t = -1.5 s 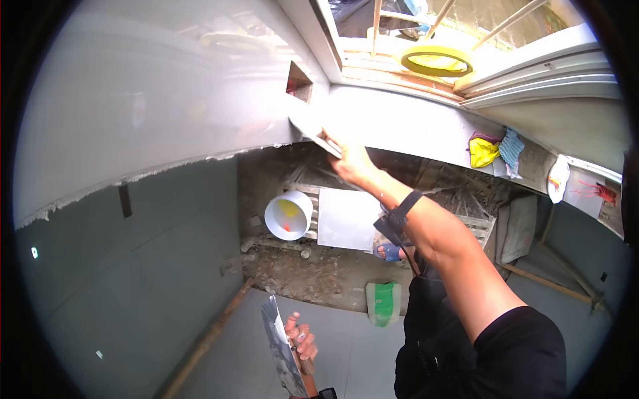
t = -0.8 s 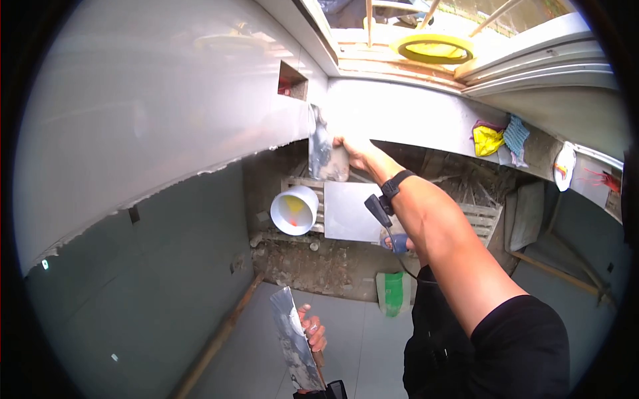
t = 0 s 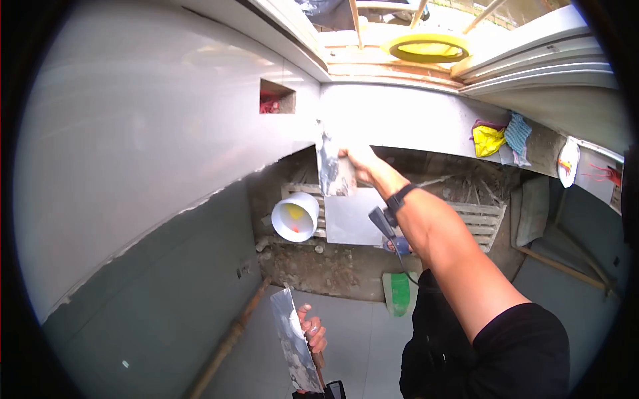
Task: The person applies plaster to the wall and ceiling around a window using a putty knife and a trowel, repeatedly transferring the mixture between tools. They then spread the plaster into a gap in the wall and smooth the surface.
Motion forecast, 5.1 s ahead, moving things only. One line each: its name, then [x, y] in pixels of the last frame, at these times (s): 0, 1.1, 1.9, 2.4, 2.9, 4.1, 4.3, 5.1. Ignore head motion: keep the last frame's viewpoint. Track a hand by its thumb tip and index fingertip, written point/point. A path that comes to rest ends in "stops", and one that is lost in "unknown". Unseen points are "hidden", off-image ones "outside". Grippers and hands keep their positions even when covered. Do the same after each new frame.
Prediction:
wide putty knife: [334, 166] hidden [130, 386] outside outside outside outside outside
rectangular steel trowel: [295, 339] outside outside outside outside outside outside outside
left hand: [295, 323]/[308, 307] outside outside outside outside outside outside outside

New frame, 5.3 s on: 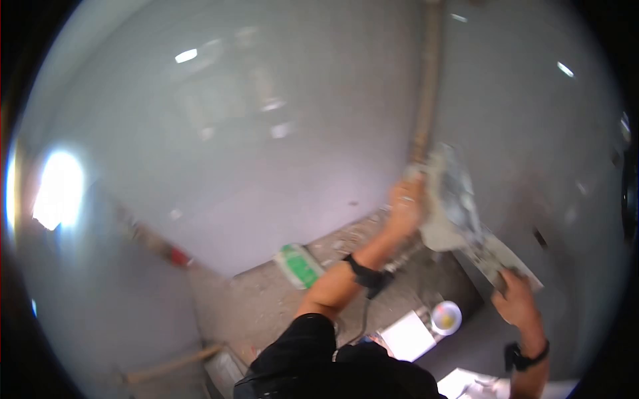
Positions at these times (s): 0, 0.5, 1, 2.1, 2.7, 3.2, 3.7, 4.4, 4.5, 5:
wide putty knife: [447, 199] [431, 209] [415, 238] [501, 363] outside [447, 368] [432, 361] [436, 363] [441, 367] [439, 359]
rectangular steel trowel: [502, 264] [409, 281] [479, 222] outside outside outside [480, 398] [473, 396] [472, 398] outside
left hand: [421, 175]/[422, 195] [420, 196]/[418, 197] [386, 227]/[394, 222] [518, 338]/[519, 332] outside [465, 357]/[465, 351] [450, 348]/[446, 347] [455, 352]/[451, 350] [459, 356]/[455, 354] [458, 347]/[453, 346]
right hand: [499, 291]/[500, 275] [410, 300]/[407, 293] [484, 222]/[486, 218] outside outside outside outside outside outside outside

